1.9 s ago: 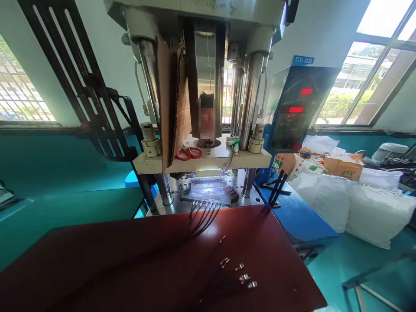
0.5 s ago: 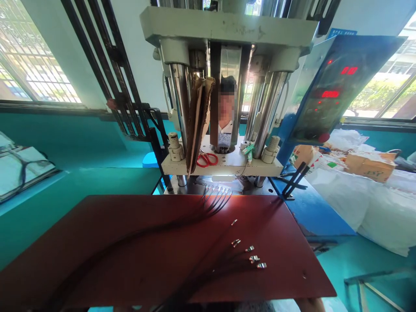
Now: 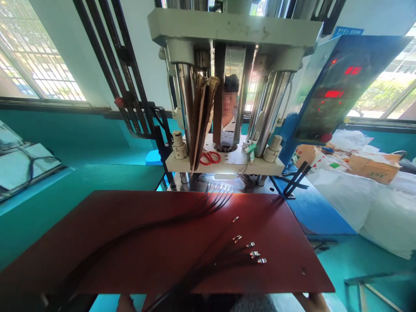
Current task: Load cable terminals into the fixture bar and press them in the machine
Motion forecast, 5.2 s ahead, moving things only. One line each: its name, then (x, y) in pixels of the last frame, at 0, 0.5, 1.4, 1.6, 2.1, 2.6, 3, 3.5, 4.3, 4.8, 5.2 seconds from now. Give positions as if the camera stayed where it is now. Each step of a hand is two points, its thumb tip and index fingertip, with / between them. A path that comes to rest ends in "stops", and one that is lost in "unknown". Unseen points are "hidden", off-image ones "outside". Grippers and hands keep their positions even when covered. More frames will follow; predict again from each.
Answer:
metal fixture bar: (220, 188) (220, 188) (229, 198) (233, 203) (240, 206) (241, 207) (239, 210) (240, 209) (239, 210) (240, 209) (241, 207)
bundle of black cables with metal terminals: (170, 223) (170, 223) (165, 227) (169, 231) (173, 234) (172, 235) (170, 236) (164, 237) (163, 238) (159, 237) (165, 236)
right hand: (293, 281)/(293, 276) (258, 261)/(246, 255) (244, 213)/(240, 211) (249, 221)/(239, 209) (257, 234)/(245, 214) (257, 237)/(245, 215) (255, 238)/(243, 218) (258, 238)/(245, 217) (254, 239)/(242, 218) (256, 237)/(244, 217) (255, 230)/(244, 215)

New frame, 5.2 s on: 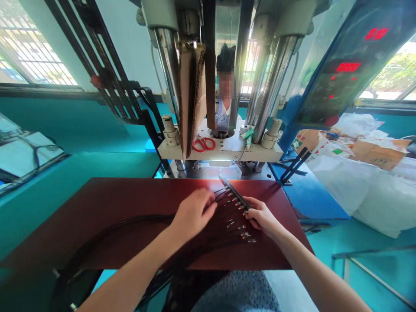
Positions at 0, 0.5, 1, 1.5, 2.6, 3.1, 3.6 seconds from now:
metal fixture bar: (235, 193) (232, 186) (235, 187) (244, 193) stops
bundle of black cables with metal terminals: (164, 219) (169, 214) (173, 207) stops
bundle of black cables with metal terminals: (202, 250) (192, 256) (224, 229) (222, 224) (184, 212) (171, 221) (202, 216)
left hand: (214, 206)/(213, 204) (165, 270)/(187, 254) (221, 234)/(225, 229) (221, 230)/(225, 222) (176, 226)/(178, 217) (165, 243)/(174, 236) (195, 229)/(199, 226)
right hand: (248, 215)/(238, 200) (245, 201)/(237, 193) (250, 200)/(250, 196) (270, 230)/(263, 225) (241, 188)/(245, 198) (175, 205)/(196, 223) (255, 203)/(252, 205)

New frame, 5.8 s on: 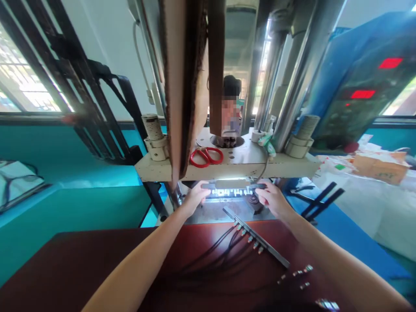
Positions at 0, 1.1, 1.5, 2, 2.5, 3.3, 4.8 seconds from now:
metal fixture bar: (233, 185) (292, 236) (296, 240) (354, 270) stops
white molded plastic runner: (231, 192) (286, 240) (335, 241) (397, 295) (392, 303) (373, 274) (359, 264)
left hand: (213, 195)/(212, 189) (271, 231)/(272, 230) (277, 233)/(278, 225) (406, 303)/(371, 286) (382, 305)/(363, 300) (362, 281)/(340, 265) (352, 264)/(334, 259)
right hand: (256, 188)/(256, 187) (303, 241)/(304, 246) (354, 261)/(350, 260) outside outside (407, 297)/(409, 299) (389, 291)/(391, 291)

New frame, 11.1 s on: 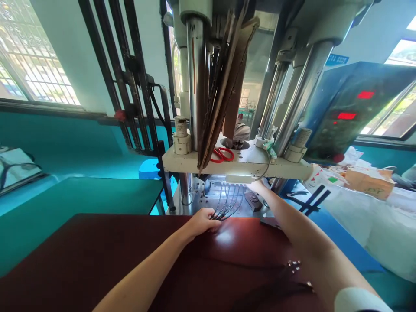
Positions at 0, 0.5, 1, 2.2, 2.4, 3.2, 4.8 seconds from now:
bundle of black cables with metal terminals: (209, 220) (211, 210) (212, 213) (212, 225) (207, 222) (207, 222) (203, 224)
left hand: (222, 223)/(217, 223) (221, 208)/(216, 208) (224, 212)/(218, 209) (237, 200)/(233, 197) (227, 195)/(227, 189) (222, 193)/(223, 190) unknown

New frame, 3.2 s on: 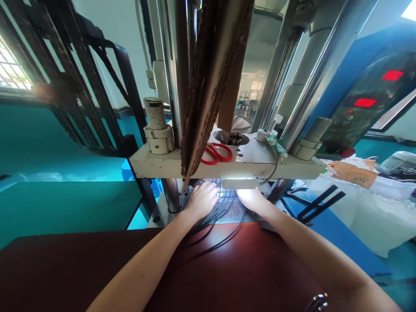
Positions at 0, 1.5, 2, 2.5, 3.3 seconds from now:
bundle of black cables with metal terminals: (200, 229) (198, 229) (195, 232) (204, 229) (210, 227)

